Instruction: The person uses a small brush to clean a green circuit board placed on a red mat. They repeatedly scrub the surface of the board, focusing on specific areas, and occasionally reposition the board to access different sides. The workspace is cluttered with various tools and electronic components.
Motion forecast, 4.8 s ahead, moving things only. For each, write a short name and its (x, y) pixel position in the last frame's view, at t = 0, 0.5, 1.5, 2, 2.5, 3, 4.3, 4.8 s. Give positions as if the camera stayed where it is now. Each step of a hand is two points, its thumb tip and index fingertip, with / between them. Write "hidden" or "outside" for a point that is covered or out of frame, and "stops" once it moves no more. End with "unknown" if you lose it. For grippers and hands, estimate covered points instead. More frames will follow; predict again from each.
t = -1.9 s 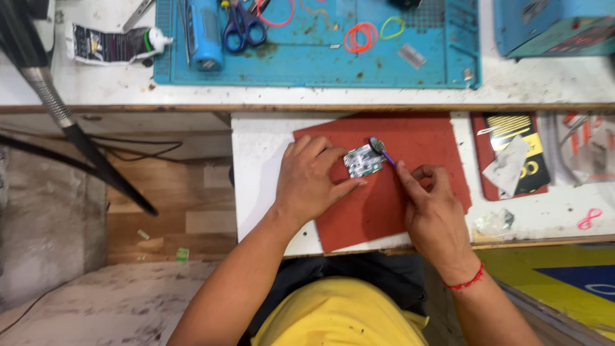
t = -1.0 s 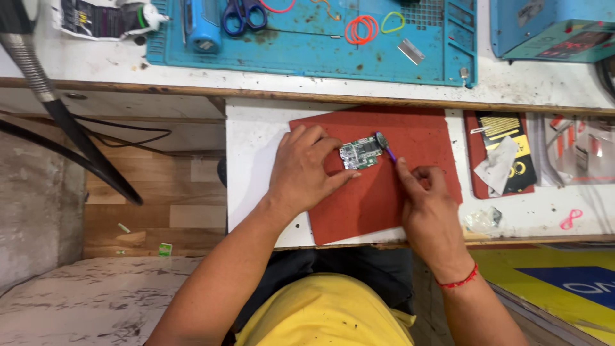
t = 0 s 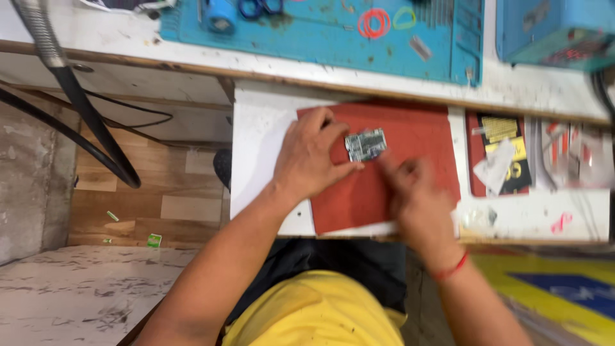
purple toothbrush: (379, 156) (359, 156) (389, 142) (377, 145) (376, 151) (360, 157) (364, 155) (364, 150)
right hand: (404, 186)/(381, 154) (393, 193)/(366, 159) (412, 175)/(397, 142) (402, 181)/(381, 145) (397, 189)/(381, 154) (395, 196)/(369, 160) (398, 189)/(372, 157) (399, 183)/(373, 151)

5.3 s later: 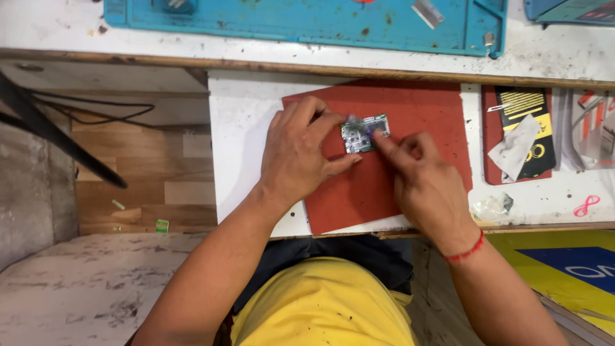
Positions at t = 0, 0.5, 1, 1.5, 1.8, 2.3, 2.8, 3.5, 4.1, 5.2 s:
purple toothbrush: (369, 133) (386, 131) (370, 140) (363, 151) (388, 137) (380, 138) (387, 124) (386, 131) (360, 148) (385, 125)
right hand: (400, 165)/(377, 134) (416, 166)/(390, 128) (402, 179)/(375, 146) (400, 192)/(372, 157) (406, 171)/(393, 138) (408, 172)/(387, 138) (410, 159)/(396, 126) (409, 171)/(393, 134) (403, 184)/(371, 151) (409, 160)/(391, 125)

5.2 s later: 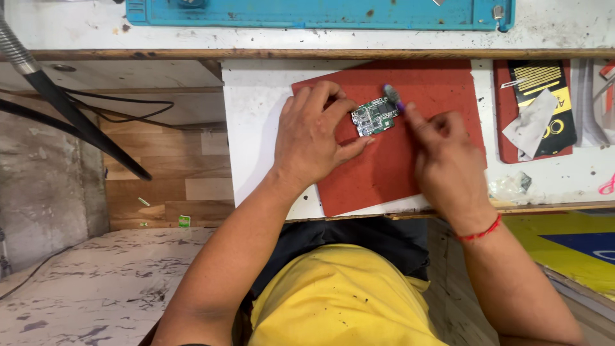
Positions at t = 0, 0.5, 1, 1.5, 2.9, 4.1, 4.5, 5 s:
green circuit board: (375, 116) (374, 114) (378, 111) (377, 110) (364, 130) (376, 113) (375, 108) (376, 104)
purple toothbrush: (400, 106) (391, 108) (376, 122) (371, 131) (367, 129) (400, 101) (386, 127) (368, 129)
left hand: (368, 144)/(353, 109) (367, 142)/(351, 108) (366, 139)/(349, 106) (366, 141)/(354, 105) (345, 153)/(352, 109) (377, 146)/(349, 105) (373, 140)/(354, 108) (364, 136)/(349, 102)
right hand: (426, 140)/(405, 105) (424, 153)/(399, 113) (412, 158)/(386, 127) (411, 165)/(382, 134) (416, 157)/(382, 129) (430, 142)/(409, 104) (420, 171)/(392, 130) (407, 165)/(377, 130)

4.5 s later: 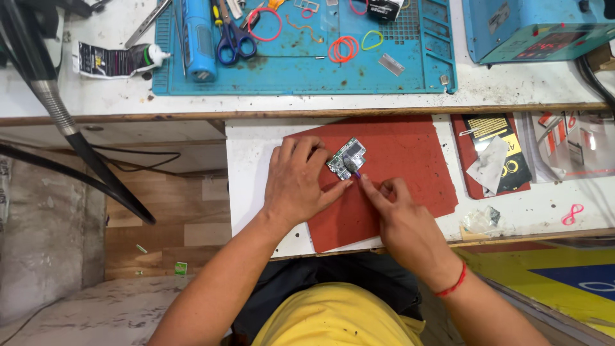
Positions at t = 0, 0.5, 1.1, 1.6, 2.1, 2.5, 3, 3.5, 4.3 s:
purple toothbrush: (357, 174) (342, 175) (356, 164) (364, 155) (370, 155) (354, 171) (361, 163) (361, 157) (354, 177)
right hand: (388, 211)/(362, 177) (376, 206)/(349, 177) (384, 191)/(363, 163) (395, 186)/(373, 160) (398, 186)/(378, 155) (385, 201)/(358, 168) (390, 189)/(368, 163) (391, 187)/(368, 157) (378, 213)/(360, 180)

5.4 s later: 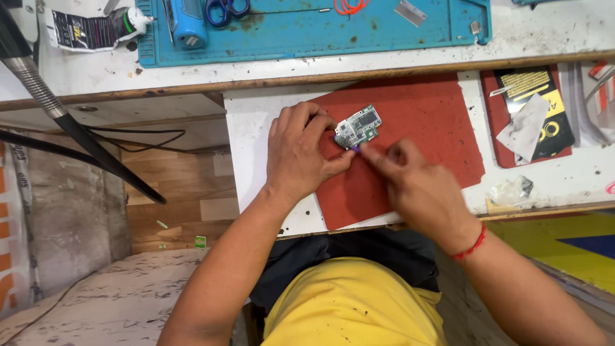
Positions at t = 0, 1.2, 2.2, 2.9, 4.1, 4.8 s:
green circuit board: (358, 128) (356, 127) (359, 128) (356, 129) (353, 134) (344, 123)
purple toothbrush: (354, 148) (359, 149) (351, 145) (353, 149) (356, 147) (384, 133)
left hand: (350, 153)/(332, 127) (348, 157)/(329, 128) (349, 156)/(332, 130) (346, 158)/(327, 128) (340, 164)/(330, 133) (351, 163)/(323, 122)
right hand: (394, 175)/(365, 148) (394, 180)/(368, 149) (390, 184)/(359, 147) (391, 182)/(358, 150) (413, 148)/(365, 144) (424, 147)/(388, 130)

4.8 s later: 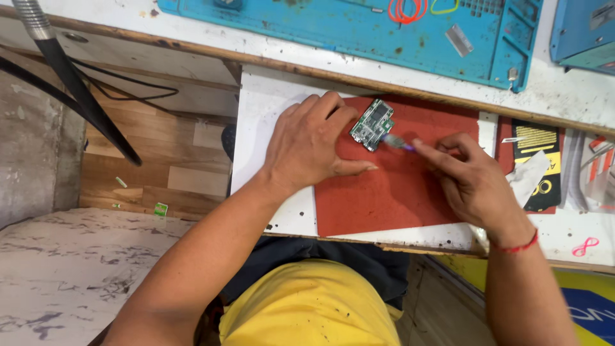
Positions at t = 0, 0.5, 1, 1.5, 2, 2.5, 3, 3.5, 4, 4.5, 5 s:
green circuit board: (372, 125) (371, 132) (367, 133) (368, 135) (371, 133) (374, 135) (373, 134) (367, 141) (372, 117) (372, 117) (366, 118)
purple toothbrush: (406, 146) (365, 151) (384, 143) (374, 127) (390, 131) (358, 152) (370, 150) (372, 155) (337, 142) (355, 174) (347, 114)
left hand: (366, 167)/(351, 118) (359, 161)/(349, 125) (357, 163)/(344, 129) (357, 163)/(346, 128) (362, 164)/(350, 130) (360, 162)/(350, 126) (357, 165)/(348, 131) (357, 163)/(343, 126) (339, 141)/(342, 147) (339, 190)/(351, 174) (319, 146)/(331, 124)
right hand: (440, 170)/(413, 144) (398, 188)/(376, 149) (407, 185)/(382, 146) (402, 174)/(381, 136) (413, 171)/(394, 133) (397, 186)/(377, 151) (401, 189)/(377, 152) (404, 184)/(380, 149) (349, 190)/(349, 158) (393, 161)/(371, 134) (383, 137)/(385, 110)

